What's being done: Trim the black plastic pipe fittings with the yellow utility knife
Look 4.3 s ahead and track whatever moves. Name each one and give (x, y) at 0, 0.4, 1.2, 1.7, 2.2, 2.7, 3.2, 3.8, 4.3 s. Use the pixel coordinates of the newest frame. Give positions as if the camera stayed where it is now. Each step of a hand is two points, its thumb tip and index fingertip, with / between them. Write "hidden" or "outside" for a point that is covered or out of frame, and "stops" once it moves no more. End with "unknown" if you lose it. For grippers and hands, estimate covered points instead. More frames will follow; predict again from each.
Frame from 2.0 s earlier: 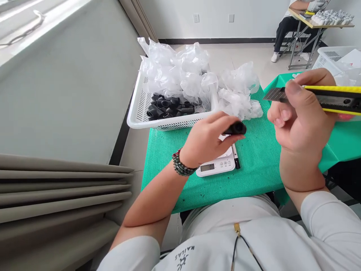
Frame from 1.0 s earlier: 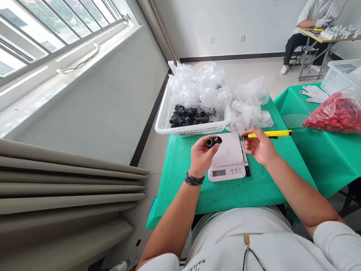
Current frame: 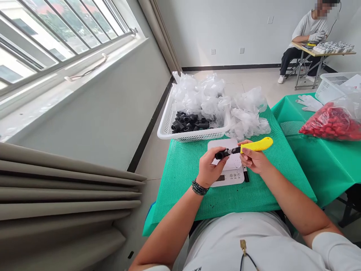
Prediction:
black plastic pipe fitting: (223, 154) (217, 151) (221, 153) (220, 153) (218, 155) (217, 155) (224, 162) (219, 162) (225, 162)
yellow utility knife: (254, 146) (259, 147) (256, 146) (251, 149) (249, 152) (250, 156) (256, 153) (254, 156) (257, 152)
left hand: (227, 156)/(225, 150) (222, 151)/(221, 149) (226, 155)/(224, 149) (225, 155)/(225, 150) (223, 156)/(223, 152) (219, 153)/(219, 144) (228, 161)/(230, 154) (228, 163)/(224, 159) (233, 167)/(230, 156)
right hand: (242, 149)/(239, 145) (243, 149)/(241, 143) (240, 149)/(243, 144) (237, 151)/(234, 147) (234, 155)/(232, 150) (233, 159)/(231, 154) (236, 154)/(237, 154) (235, 156)/(236, 156) (238, 153)/(238, 154)

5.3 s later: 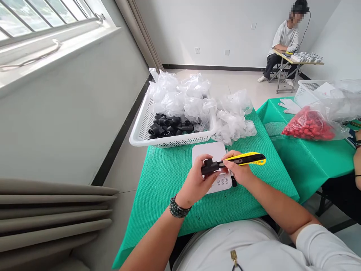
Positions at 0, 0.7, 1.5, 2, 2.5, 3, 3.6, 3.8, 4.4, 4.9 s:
yellow utility knife: (243, 160) (241, 158) (239, 164) (243, 162) (242, 165) (241, 170) (238, 162) (243, 157) (240, 155) (242, 158)
left hand: (217, 172)/(212, 159) (214, 170)/(216, 161) (211, 161)/(208, 167) (221, 176)/(213, 165) (218, 175)/(218, 168) (213, 167)/(210, 172) (215, 167)/(209, 160) (217, 169)/(213, 155) (214, 168)/(217, 160) (213, 161)/(217, 175)
right hand: (222, 161)/(223, 162) (222, 161)/(220, 161) (219, 165)/(217, 164) (223, 163)/(221, 163) (220, 167)/(220, 167) (217, 172)/(216, 172) (219, 164)/(217, 164) (224, 158)/(222, 158) (222, 160)/(221, 160) (221, 164)/(221, 164)

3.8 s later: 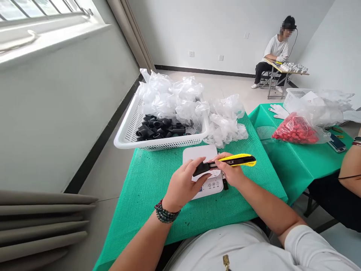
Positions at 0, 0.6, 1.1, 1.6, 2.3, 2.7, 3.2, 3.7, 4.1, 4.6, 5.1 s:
black plastic pipe fitting: (201, 168) (202, 170) (202, 177) (198, 175) (197, 176) (199, 173) (199, 172) (198, 178) (198, 173) (202, 171) (202, 172)
left hand: (208, 173)/(205, 159) (205, 172)/(209, 164) (204, 165)/(208, 179) (212, 181)/(205, 168) (198, 168)/(203, 172) (205, 173)/(202, 166) (205, 173)/(207, 168) (203, 165)/(205, 179) (210, 177)/(202, 167) (200, 171)/(207, 162) (200, 172)/(207, 164)
right hand: (215, 161)/(213, 162) (214, 163)/(212, 163) (213, 167)/(212, 168) (211, 166)/(209, 166) (210, 169)/(210, 169) (212, 164)/(211, 165) (211, 165)/(209, 165) (209, 168)/(208, 168) (211, 164)/(210, 164) (214, 160)/(214, 160) (213, 162)/(212, 162)

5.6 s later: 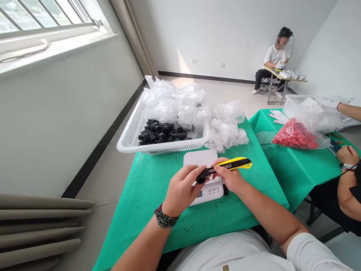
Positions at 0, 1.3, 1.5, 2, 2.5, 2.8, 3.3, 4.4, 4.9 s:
left hand: (202, 175)/(207, 167) (203, 176)/(208, 165) (203, 176)/(207, 167) (198, 164)/(200, 173) (205, 176)/(207, 166) (203, 176)/(205, 170) (199, 167)/(202, 171) (202, 174)/(206, 170) (203, 172)/(203, 172)

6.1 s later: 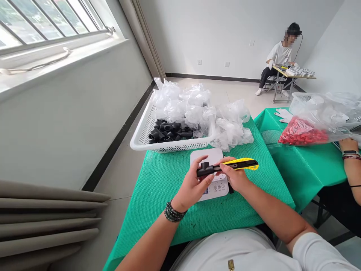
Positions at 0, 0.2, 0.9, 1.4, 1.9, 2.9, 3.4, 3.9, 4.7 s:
black plastic pipe fitting: (205, 169) (209, 168) (208, 174) (211, 179) (206, 169) (207, 168) (210, 170) stops
yellow utility knife: (237, 165) (238, 162) (235, 160) (236, 160) (245, 155) (241, 160) stops
left hand: (213, 172)/(209, 156) (209, 171)/(211, 157) (213, 170)/(212, 177) (213, 171)/(216, 182) (211, 171)/(210, 170) (212, 171)/(210, 163) (213, 173)/(214, 166) stops
right hand: (220, 164)/(218, 164) (221, 162)/(221, 161) (219, 164)/(217, 165) (219, 166)/(219, 166) (231, 152)/(232, 152) (228, 156)/(227, 160) (227, 156)/(225, 161) (225, 160)/(223, 162) (223, 163)/(222, 163)

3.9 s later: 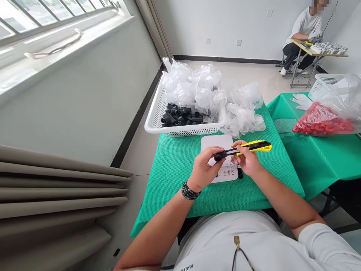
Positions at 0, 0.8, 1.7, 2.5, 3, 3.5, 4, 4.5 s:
left hand: (224, 158)/(224, 152) (223, 158)/(223, 152) (221, 158)/(222, 151) (223, 157)/(221, 152) (225, 157)/(223, 153) (225, 158)/(223, 151) (223, 161)/(218, 141) (222, 160)/(222, 146)
right hand: (236, 145)/(233, 148) (234, 149)/(232, 149) (231, 151)/(231, 148) (231, 151)/(231, 149) (231, 152)/(231, 150) (229, 153)/(228, 151) (230, 149)/(227, 149) (233, 148)/(230, 150)

